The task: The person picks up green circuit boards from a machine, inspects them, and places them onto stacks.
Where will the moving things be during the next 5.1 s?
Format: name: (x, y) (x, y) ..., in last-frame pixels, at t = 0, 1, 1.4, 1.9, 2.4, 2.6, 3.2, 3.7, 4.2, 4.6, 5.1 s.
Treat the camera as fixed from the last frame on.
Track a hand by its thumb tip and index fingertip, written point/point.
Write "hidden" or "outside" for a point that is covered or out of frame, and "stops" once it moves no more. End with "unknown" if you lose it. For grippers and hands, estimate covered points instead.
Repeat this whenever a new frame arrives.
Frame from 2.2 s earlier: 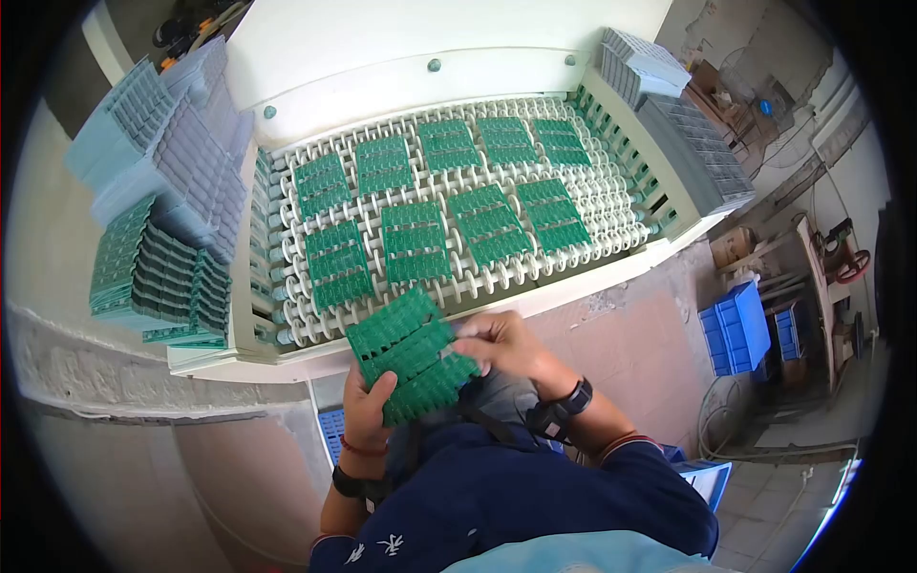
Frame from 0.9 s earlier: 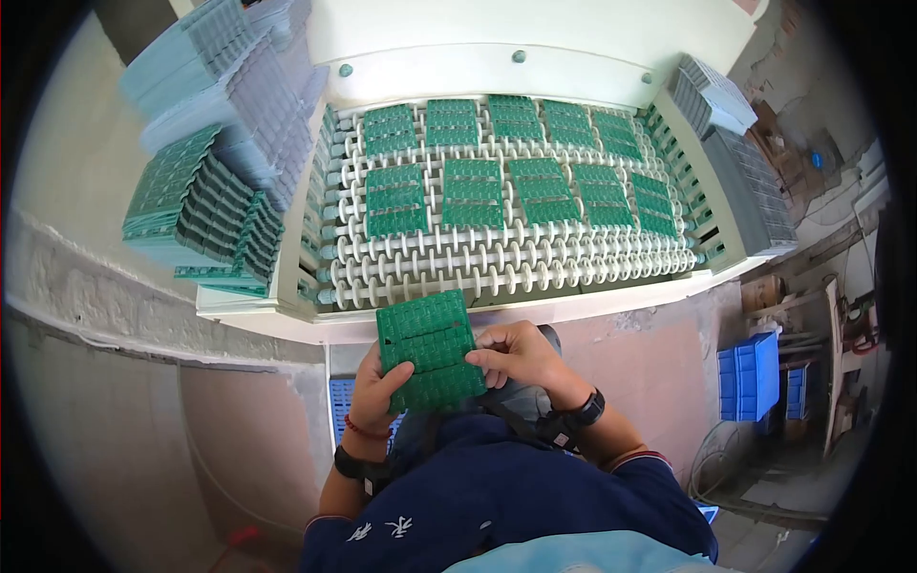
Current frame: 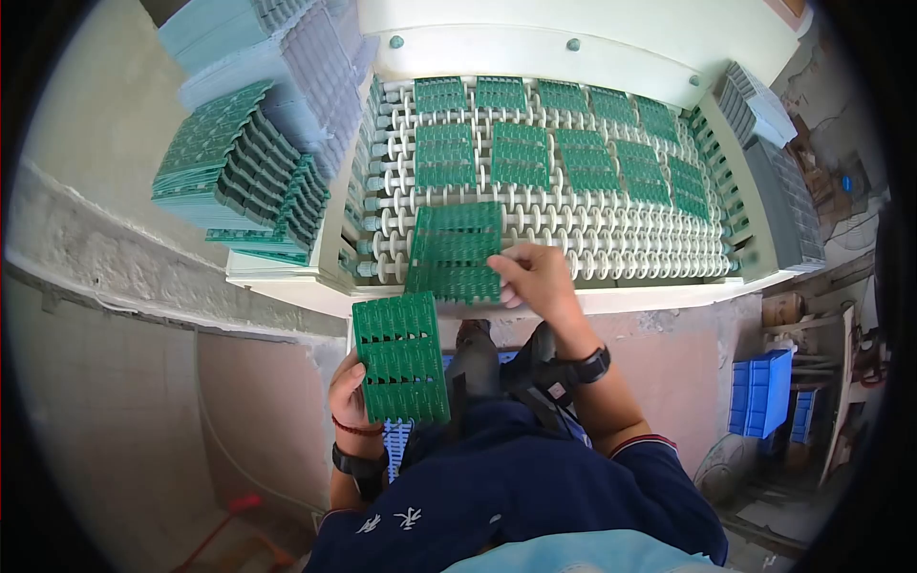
first bundle of green circuit boards: (400, 358) (491, 314) (465, 334) (468, 334) (459, 332) (463, 330) (473, 319) (415, 344) (426, 348) (481, 314) (459, 319)
green circuit board: (464, 251) (540, 162) stops
green circuit board: hidden (636, 219) (636, 219) (634, 212) (620, 193) (616, 187) (596, 152) stops
green circuit board: hidden (643, 241) (650, 164) stops
green circuit board: hidden hidden (715, 233) (705, 168) stops
green circuit board: hidden hidden hidden hidden hidden hidden hidden (520, 260) (450, 171) stops
green circuit board: hidden hidden hidden hidden hidden hidden hidden hidden (515, 244) (583, 205) (583, 205)
green circuit board: hidden hidden hidden hidden hidden hidden hidden hidden hidden (546, 286) (650, 209)
left hand: (353, 365)/(387, 335) (483, 321)/(483, 287) (427, 346)/(457, 307) (437, 351)/(448, 310) (432, 347)/(440, 311) (436, 345)/(444, 310) (458, 334)/(456, 298) (369, 358)/(401, 327) (394, 358)/(407, 323) (471, 315)/(470, 282) (436, 328)/(443, 296)
right hand: (492, 263)/(495, 271) (655, 258)/(648, 262) (725, 248)/(727, 252) (611, 250)/(624, 227) (601, 240)/(616, 227) (604, 232)/(616, 221) (563, 298)/(561, 281) (556, 277)/(552, 287) (548, 256)/(548, 259) (552, 296)/(551, 306) (685, 245)/(690, 248)

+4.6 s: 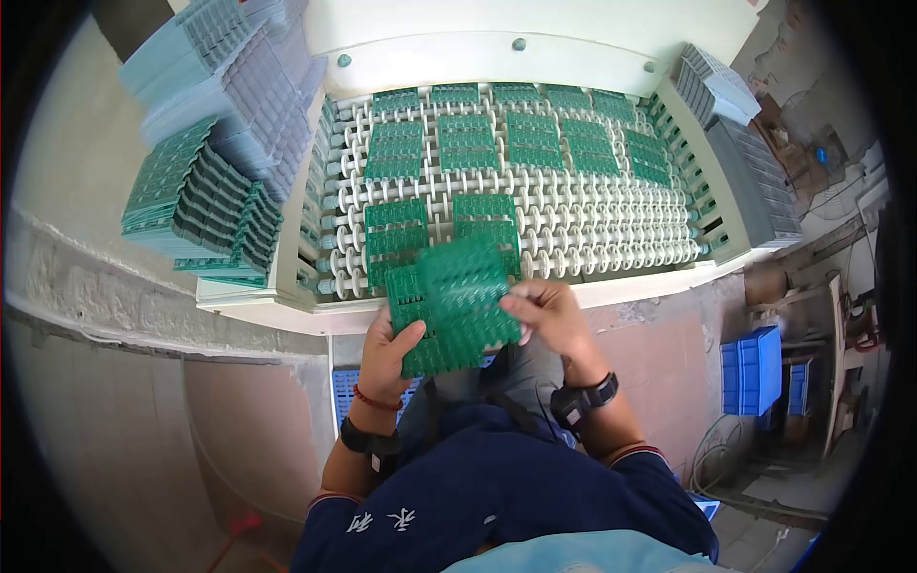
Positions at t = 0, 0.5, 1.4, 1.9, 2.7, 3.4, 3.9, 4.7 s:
first bundle of green circuit boards: (434, 322) (415, 329) (416, 343) (425, 333) (389, 347) (373, 344) (366, 339) (378, 345)
green circuit board: (470, 291) (533, 153) stops
green circuit board: hidden (622, 222) (639, 198) (589, 131) stops
green circuit board: hidden hidden hidden hidden (478, 272) (380, 239) stops
green circuit board: hidden hidden hidden hidden hidden hidden (470, 247) (469, 205)
left hand: (423, 324)/(422, 292) (392, 338)/(398, 307) (388, 354)/(398, 317) (404, 345)/(408, 314) (354, 362)/(380, 328) (347, 359)/(352, 327) (357, 344)/(359, 320) (363, 350)/(367, 326)
right hand: (504, 299)/(506, 309) (647, 233)/(653, 236) (614, 235)/(627, 218) (477, 335)/(475, 335) (520, 293)/(515, 298) (428, 317)/(427, 322) (512, 249)/(519, 263) (692, 220)/(698, 223)

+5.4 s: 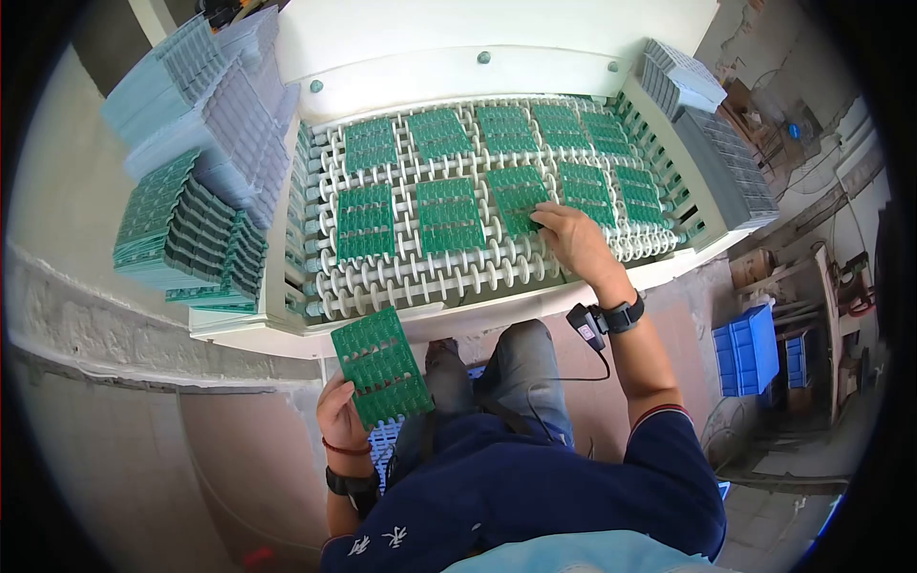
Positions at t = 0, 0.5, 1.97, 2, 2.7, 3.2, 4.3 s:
first bundle of green circuit boards: (381, 368) (403, 331) hidden hidden hidden hidden hidden
second bundle of green circuit boards: (160, 212) (160, 212) (160, 212) (160, 212) (164, 216) (154, 239) (446, 318)
green circuit board: (519, 199) (486, 107) (486, 107) (486, 107) hidden hidden hidden
green circuit board: hidden hidden (377, 264) (378, 265) (367, 232) stops
green circuit board: hidden hidden (589, 225) (587, 223) (560, 132) stops
left hand: (345, 385)/(369, 354) (378, 349)/(387, 327) (379, 281)/(358, 257) (376, 282)/(355, 258) (120, 281)/(151, 288) (117, 284)/(144, 275) (433, 349)/(439, 307)
right hand: (543, 233)/(537, 218) (456, 338)/(457, 342) (602, 254)/(605, 250) (595, 255)/(597, 252) (206, 197)/(222, 162) (226, 345)/(204, 309) (500, 352)/(489, 307)

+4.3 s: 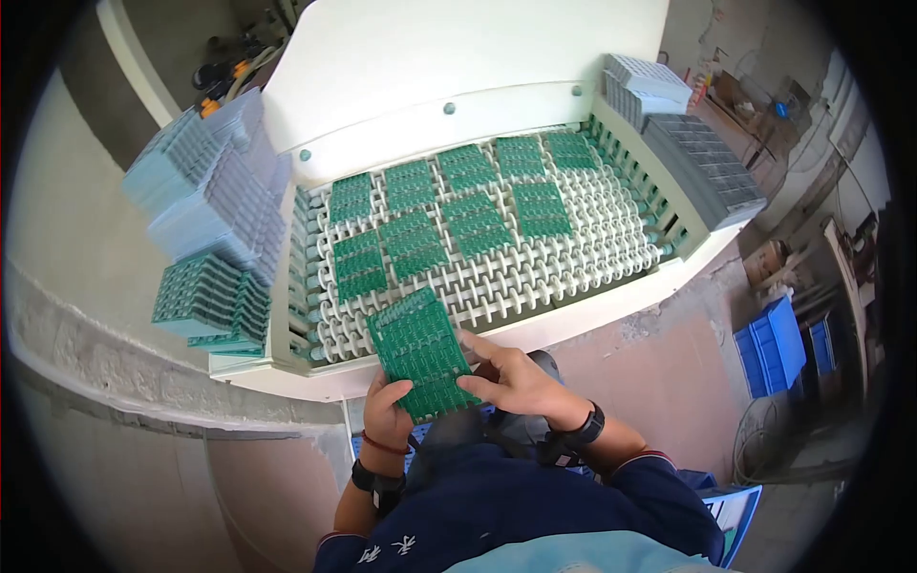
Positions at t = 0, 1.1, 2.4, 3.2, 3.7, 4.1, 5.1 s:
second bundle of green circuit boards: (423, 354) (378, 393) (357, 393) (411, 360) (395, 388) (403, 382) (365, 408)
green circuit board: hidden (583, 211) (540, 166) stops
green circuit board: hidden hidden (457, 268) (473, 228) stops
green circuit board: hidden hidden hidden hidden (602, 216) (557, 199) (557, 199)
left hand: (410, 382)/(416, 345) (350, 416)/(367, 379) (347, 405)/(351, 383) (396, 375)/(399, 351) (370, 403)/(379, 377) (384, 395)/(389, 372) (343, 424)/(354, 398)
right hand: (466, 381)/(456, 341) (617, 236)/(616, 242) (489, 264)/(499, 270) (460, 355)/(461, 356) (632, 222)/(638, 223) (459, 367)/(461, 365) (451, 298)/(457, 308)

